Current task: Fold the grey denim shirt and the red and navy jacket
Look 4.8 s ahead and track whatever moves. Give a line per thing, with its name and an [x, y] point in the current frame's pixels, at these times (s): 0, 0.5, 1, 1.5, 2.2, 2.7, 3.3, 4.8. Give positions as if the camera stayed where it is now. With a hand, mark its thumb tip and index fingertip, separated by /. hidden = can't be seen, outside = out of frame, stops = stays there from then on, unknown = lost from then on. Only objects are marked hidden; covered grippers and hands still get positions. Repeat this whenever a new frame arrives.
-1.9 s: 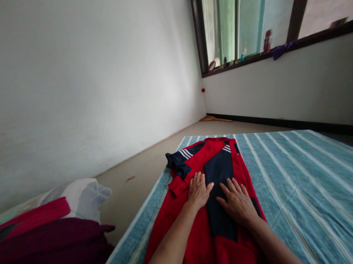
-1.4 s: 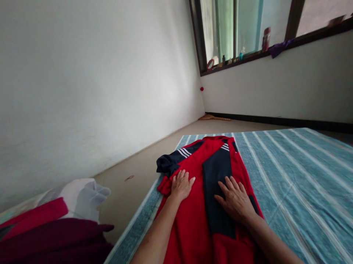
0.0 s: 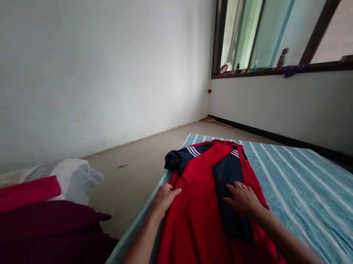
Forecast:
red and navy jacket: [212, 202] [216, 190] [220, 178] [221, 176] [220, 177] [221, 175] [222, 178] hidden
right hand: [224, 196]/[224, 186] [189, 192]/[191, 182] [189, 189]/[191, 181] [190, 183]/[192, 177] [187, 184]/[191, 176] [183, 191]/[188, 176] [181, 194]/[186, 180] unknown

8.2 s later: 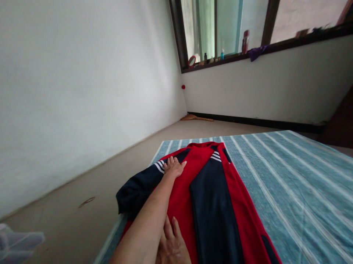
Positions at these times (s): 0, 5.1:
left hand: [184, 161]/[175, 158] outside/[203, 251]

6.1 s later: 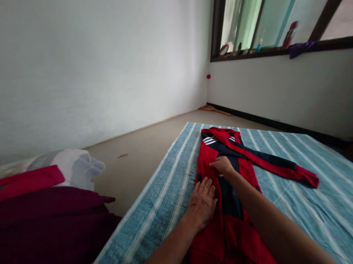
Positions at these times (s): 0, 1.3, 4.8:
red and navy jacket: [229, 189] hidden [228, 174]
left hand: [215, 199]/[216, 186] [213, 156]/[209, 155] [215, 150]/[211, 146]

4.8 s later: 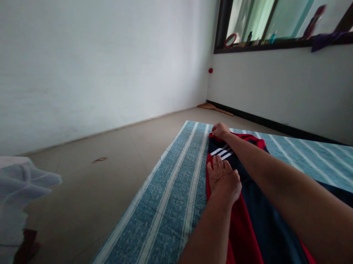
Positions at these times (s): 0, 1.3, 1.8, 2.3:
red and navy jacket: [256, 213] [244, 200] [244, 203] hidden
left hand: [235, 171]/[225, 161] [216, 144]/[214, 138] [222, 144]/[216, 138] [224, 140]/[216, 135]
right hand: [209, 132]/[212, 130] outside/[336, 193] outside unknown

